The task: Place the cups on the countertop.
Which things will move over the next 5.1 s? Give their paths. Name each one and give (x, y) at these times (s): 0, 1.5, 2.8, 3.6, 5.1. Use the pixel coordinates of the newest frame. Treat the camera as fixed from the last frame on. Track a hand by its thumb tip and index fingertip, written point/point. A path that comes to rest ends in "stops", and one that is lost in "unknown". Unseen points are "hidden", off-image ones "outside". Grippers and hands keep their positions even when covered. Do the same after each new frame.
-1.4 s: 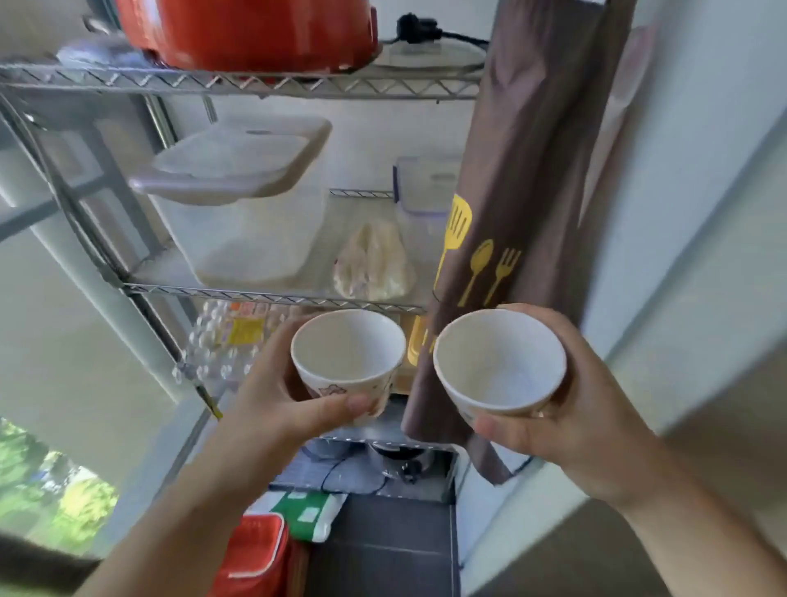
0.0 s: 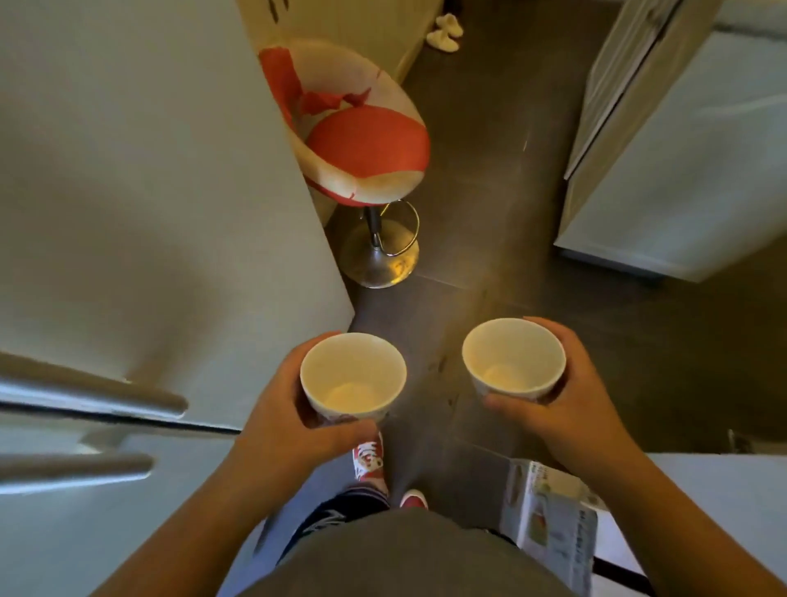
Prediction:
white ceramic cup: (353, 379) (777, 95) outside outside outside
white ceramic cup: (513, 361) outside outside outside outside
left hand: (377, 422)/(345, 337) (774, 115)/(781, 81) outside outside outside
right hand: (487, 405)/(518, 322) outside outside outside outside

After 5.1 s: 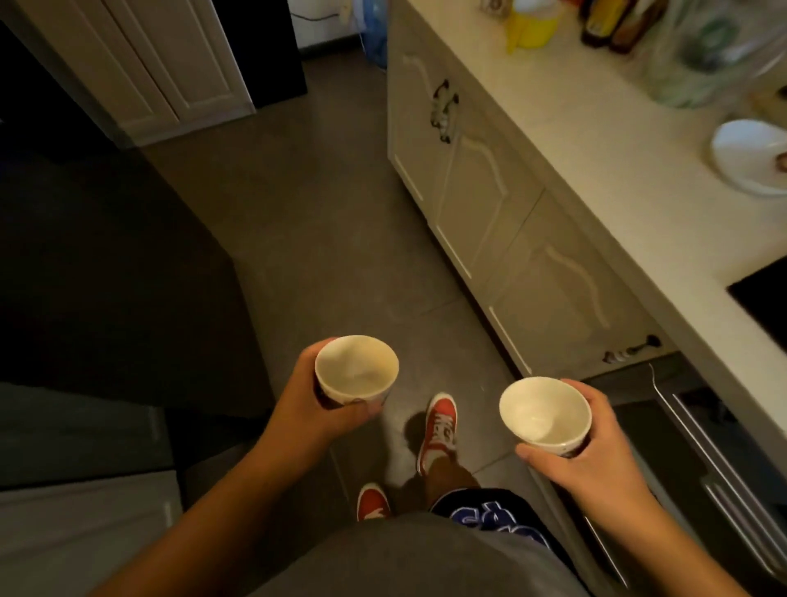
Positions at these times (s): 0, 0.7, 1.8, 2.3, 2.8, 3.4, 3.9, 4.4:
white ceramic cup: (357, 370) (329, 180) outside outside outside outside outside (459, 5)
white ceramic cup: (545, 416) (448, 139) outside outside outside outside outside (487, 15)
left hand: (379, 406)/(347, 339) (356, 191)/(316, 162) outside outside outside outside (453, 0)/outside (441, 3)/outside
right hand: (515, 461)/(552, 388) (440, 165)/(449, 124) (423, 18)/outside outside outside outside (458, 4)/outside (462, 14)/(506, 15)

